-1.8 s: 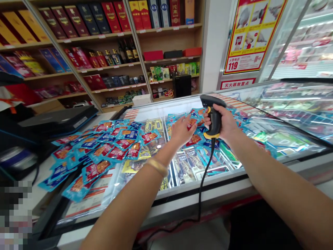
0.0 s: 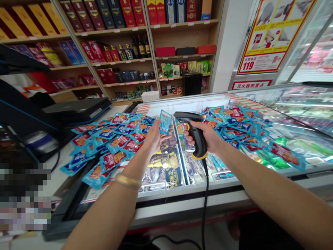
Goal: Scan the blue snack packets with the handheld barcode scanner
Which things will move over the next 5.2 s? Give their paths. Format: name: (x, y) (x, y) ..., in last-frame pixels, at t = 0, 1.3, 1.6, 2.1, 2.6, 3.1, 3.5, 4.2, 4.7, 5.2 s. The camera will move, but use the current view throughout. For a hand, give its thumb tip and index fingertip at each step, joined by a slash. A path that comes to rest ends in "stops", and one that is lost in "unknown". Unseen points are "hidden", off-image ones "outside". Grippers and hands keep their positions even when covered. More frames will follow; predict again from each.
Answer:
black and yellow barcode scanner: (196, 133) (236, 121) (227, 121) (180, 133) (184, 136) (182, 137) (181, 140) (239, 112) (238, 112) (179, 129)
blue snack packet: (165, 122) (209, 124) hidden hidden hidden hidden hidden hidden hidden hidden
blue snack packet: hidden hidden hidden (151, 130) (154, 131) (149, 123) (150, 124) (206, 112) hidden hidden
left hand: (160, 118)/(169, 122) (215, 127)/(210, 117) (184, 121)/(181, 111) (155, 136)/(150, 124) (153, 134)/(153, 131) (146, 120)/(148, 123) (146, 118)/(148, 124) (204, 116)/(204, 108) (192, 126)/(188, 111) (154, 137)/(146, 129)
right hand: (188, 123)/(187, 128) (231, 109)/(229, 114) (222, 111)/(220, 115) (173, 125)/(172, 130) (178, 128)/(177, 133) (175, 128)/(175, 134) (173, 131)/(174, 136) (236, 102)/(233, 107) (235, 102)/(232, 107) (173, 120)/(173, 124)

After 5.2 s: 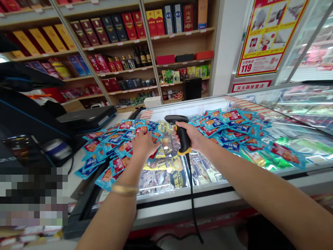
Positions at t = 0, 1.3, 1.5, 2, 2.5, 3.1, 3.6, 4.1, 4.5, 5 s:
black and yellow barcode scanner: (182, 133) (182, 140) (183, 141) (200, 125) (248, 118) (201, 121) (186, 140) stops
blue snack packet: (155, 137) (157, 130) (157, 130) (171, 120) (213, 116) hidden hidden hidden hidden hidden
left hand: (158, 141)/(151, 133) (159, 132)/(160, 129) (161, 132)/(161, 130) (172, 124)/(174, 118) (224, 127)/(218, 116) (167, 133)/(162, 121) (155, 154)/(146, 137) (156, 140)/(150, 126) (148, 127)/(157, 129) (156, 129)/(163, 133)
right hand: (176, 124)/(176, 128) (174, 132)/(174, 136) (175, 131)/(175, 137) (192, 115)/(191, 121) (244, 107)/(242, 111) (194, 110)/(194, 116) (178, 132)/(178, 136) (177, 133)/(177, 139) stops

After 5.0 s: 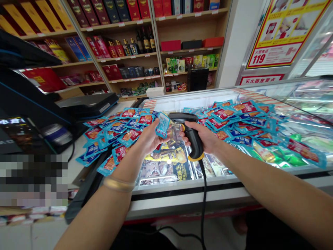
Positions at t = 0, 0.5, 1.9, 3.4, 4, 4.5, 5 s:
black and yellow barcode scanner: (192, 134) (202, 122) (197, 118) (198, 128) (204, 120) (268, 105) (251, 104)
blue snack packet: (163, 126) (167, 118) hidden hidden hidden hidden hidden
blue snack packet: hidden hidden (160, 126) (169, 119) (172, 113) (228, 107) hidden
left hand: (161, 119)/(167, 123) (167, 116)/(170, 115) (165, 129)/(161, 123) (166, 113)/(171, 117) (171, 111)/(174, 111) (233, 107)/(227, 102) (195, 110)/(190, 102)
right hand: (183, 123)/(183, 130) (195, 111)/(193, 118) (191, 108)/(190, 113) (190, 118)/(189, 124) (198, 108)/(197, 114) (266, 94)/(261, 100) (250, 91)/(245, 99)

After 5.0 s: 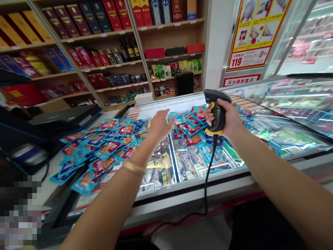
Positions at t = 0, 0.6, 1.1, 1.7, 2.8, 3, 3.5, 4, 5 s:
black and yellow barcode scanner: (218, 110) (169, 135) (170, 137) (169, 138) (238, 110) (234, 107) (172, 126) (172, 139) (172, 136)
blue snack packet: hidden (131, 131) (136, 124) (144, 130) (201, 111) hidden hidden hidden hidden
blue snack packet: hidden hidden hidden hidden hidden hidden (125, 132) (135, 129) (145, 132)
left hand: (173, 118)/(169, 110) (140, 135)/(134, 128) (132, 124)/(139, 121) (141, 127)/(147, 129) (209, 118)/(204, 107) (196, 117)/(191, 104) (134, 134)/(126, 128) (131, 123)/(137, 123) (144, 125)/(147, 128)
right hand: (215, 99)/(212, 106) (162, 127)/(161, 131) (163, 128)/(162, 134) (162, 128)/(162, 134) (236, 101)/(232, 105) (233, 97)/(229, 102) (166, 117)/(165, 122) (165, 130)/(164, 136) (165, 125)/(164, 131)

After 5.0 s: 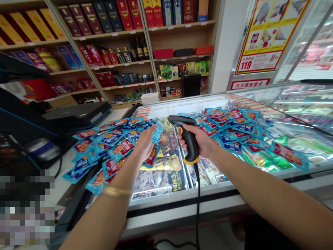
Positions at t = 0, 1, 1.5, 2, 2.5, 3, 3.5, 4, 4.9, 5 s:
black and yellow barcode scanner: (189, 137) (262, 112) (209, 118) (186, 141) (186, 142) (186, 143) (194, 134) (256, 112) (186, 130) (184, 135)
blue snack packet: (158, 131) (224, 114) hidden hidden hidden hidden hidden hidden hidden hidden
blue snack packet: hidden hidden hidden (142, 141) (146, 130) (156, 132) (159, 127) (225, 112) hidden hidden
left hand: (158, 123)/(160, 127) (229, 121)/(226, 107) (162, 128)/(158, 117) (140, 150)/(142, 132) (147, 124)/(150, 121) (155, 126)/(160, 125) (161, 123)/(163, 122) (228, 117)/(225, 110) (151, 135)/(152, 129) (151, 141)/(151, 137)
right hand: (182, 125)/(180, 131) (261, 100)/(256, 106) (204, 107)/(203, 112) (178, 131)/(177, 137) (179, 132)/(177, 137) (177, 131)/(177, 138) (187, 121)/(186, 127) (252, 102)/(250, 107) (179, 120)/(179, 125) (178, 126)/(177, 130)

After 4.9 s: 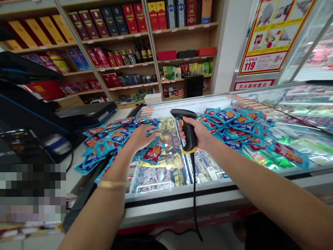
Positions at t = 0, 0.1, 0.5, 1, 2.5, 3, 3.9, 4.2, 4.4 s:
black and yellow barcode scanner: (188, 128) (186, 134) (188, 138) (188, 138) (234, 115) (253, 117) (188, 136) (191, 140) (190, 140)
blue snack packet with red label: (152, 154) (152, 154) (157, 150) (165, 141) (197, 115) (222, 124) hidden hidden hidden
blue snack packet: hidden hidden hidden hidden hidden hidden (152, 142) (153, 140) (151, 135)
left hand: (155, 133)/(156, 128) (154, 139)/(154, 135) (160, 159)/(150, 148) (168, 147)/(164, 135) (197, 120)/(194, 109) (219, 132)/(224, 121) (153, 149)/(155, 133) (151, 146)/(156, 140) (152, 135)/(155, 134)
right hand: (182, 119)/(181, 124) (180, 124)/(179, 129) (182, 129)/(181, 134) (182, 129)/(181, 134) (229, 104)/(227, 110) (249, 109)/(247, 112) (181, 126)/(182, 132) (185, 131)/(184, 135) (184, 131)/(182, 136)

